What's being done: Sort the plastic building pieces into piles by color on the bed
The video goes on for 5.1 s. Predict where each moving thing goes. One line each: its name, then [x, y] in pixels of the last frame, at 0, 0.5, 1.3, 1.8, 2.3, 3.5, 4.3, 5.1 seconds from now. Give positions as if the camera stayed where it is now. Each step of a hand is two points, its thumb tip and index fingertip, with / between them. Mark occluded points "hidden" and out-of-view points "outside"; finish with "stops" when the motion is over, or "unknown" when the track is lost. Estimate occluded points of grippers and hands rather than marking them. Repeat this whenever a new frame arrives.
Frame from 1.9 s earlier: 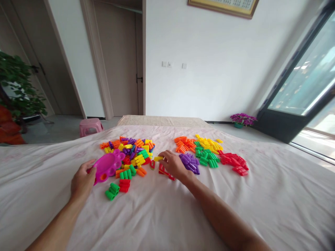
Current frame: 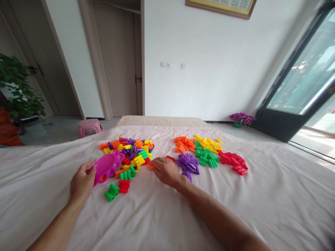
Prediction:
magenta plastic toy base: [107, 167] [107, 167] [106, 165] [107, 164] [100, 170] [100, 170] [100, 170] [107, 164]
orange building piece: [152, 167] [180, 141] hidden hidden hidden hidden hidden hidden
yellow building piece: [139, 161] [139, 161] [141, 170] [139, 181] [141, 175] [197, 140] hidden hidden
green building piece: [126, 175] [126, 175] [126, 175] [126, 175] [130, 178] [133, 175] [137, 174] [180, 154]
left hand: [95, 167]/[93, 162] [95, 167]/[93, 162] [95, 168]/[92, 161] [101, 166]/[105, 159] [132, 180]/[134, 173] [129, 176]/[128, 171] [132, 177]/[134, 173] [98, 166]/[100, 162]
right hand: [154, 168]/[149, 166] [182, 149]/[178, 141] [148, 174]/[142, 169] [139, 192]/[138, 175] [143, 178]/[139, 176] [194, 142]/[193, 141] [140, 179]/[138, 173] unknown

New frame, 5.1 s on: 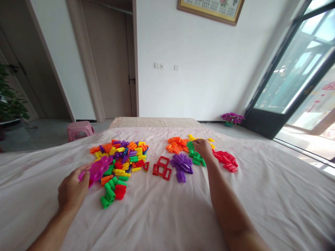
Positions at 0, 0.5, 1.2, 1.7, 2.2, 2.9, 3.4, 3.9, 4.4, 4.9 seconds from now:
green building piece: [174, 155] [191, 146] [194, 142] [197, 140] hidden hidden hidden hidden hidden hidden
left hand: [88, 171]/[90, 167] [92, 172]/[93, 168] [91, 172]/[93, 170] [91, 172]/[93, 170] [91, 172]/[94, 170] [91, 172]/[93, 171] [91, 173]/[93, 171] [92, 173]/[94, 171] [93, 172]/[97, 169] [94, 172]/[99, 169]

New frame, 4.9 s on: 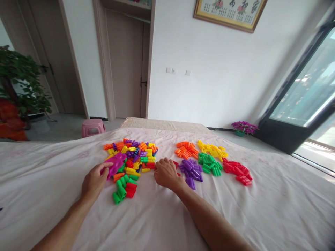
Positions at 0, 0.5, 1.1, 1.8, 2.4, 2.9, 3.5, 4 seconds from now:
red building piece: [150, 165] [150, 167] [176, 149] [230, 161] hidden hidden hidden hidden
yellow building piece: [152, 159] [152, 159] [152, 159] [152, 159] [154, 165] [154, 164] [181, 147] hidden
right hand: [156, 172]/[157, 169] [152, 167]/[150, 166] [177, 151]/[174, 149] [226, 158]/[226, 152] [155, 169]/[153, 164] [156, 167]/[155, 161] [181, 150]/[180, 145] unknown

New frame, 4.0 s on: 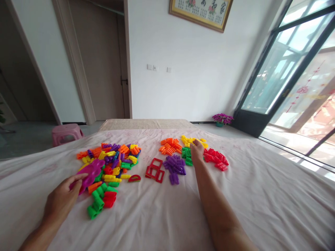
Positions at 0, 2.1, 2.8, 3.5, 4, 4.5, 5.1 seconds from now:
purple building piece: hidden hidden [128, 163] [155, 155] hidden hidden hidden
small green building piece: hidden [129, 172] [129, 172] [129, 172] [129, 172] [128, 172] [146, 156]

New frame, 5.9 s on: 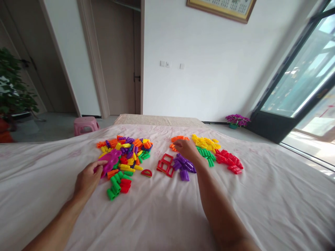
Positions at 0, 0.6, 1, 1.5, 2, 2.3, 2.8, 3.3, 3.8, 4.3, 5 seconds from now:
green building piece: [128, 174] [127, 175] [132, 175] [180, 146] [193, 146] hidden hidden hidden hidden hidden hidden
single green building peg: [127, 178] [132, 178] [135, 178] [133, 175] [133, 175] [133, 175] [134, 175] [162, 150] [202, 149] hidden hidden
left hand: [101, 166]/[105, 163] [101, 166]/[106, 163] [101, 166]/[106, 162] [101, 166]/[105, 163] [101, 166]/[105, 163] [102, 166]/[106, 163] [102, 166]/[106, 163] [101, 166]/[105, 163] [101, 166]/[105, 163] [103, 166]/[108, 162] [111, 181]/[118, 170]
right hand: [177, 147]/[173, 146] [131, 184]/[121, 177] [135, 179]/[133, 177] [180, 146]/[178, 146] [191, 144]/[188, 141] [158, 154]/[153, 154] [134, 178]/[134, 178] [164, 151]/[160, 149] [202, 147]/[201, 147] [165, 151]/[162, 151] [144, 175]/[139, 177]

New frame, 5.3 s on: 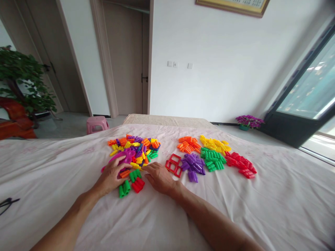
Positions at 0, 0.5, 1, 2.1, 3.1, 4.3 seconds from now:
magenta plastic toy base: [120, 158] [120, 158] [120, 158] [120, 158] [120, 158] [126, 163]
green building block: [135, 175] [139, 175] [161, 151] hidden hidden hidden
green building block: [124, 189] [124, 189] [124, 189] [129, 186] [137, 174] [200, 144]
left hand: [130, 177]/[130, 167] [133, 173]/[131, 168] [131, 173]/[130, 169] [124, 191]/[130, 169] [133, 176]/[133, 168] [121, 166]/[122, 165]
right hand: [146, 176]/[141, 170] [143, 178]/[141, 171] [162, 155]/[160, 150] [181, 147]/[177, 148] [143, 175]/[139, 170] [194, 142]/[190, 139]

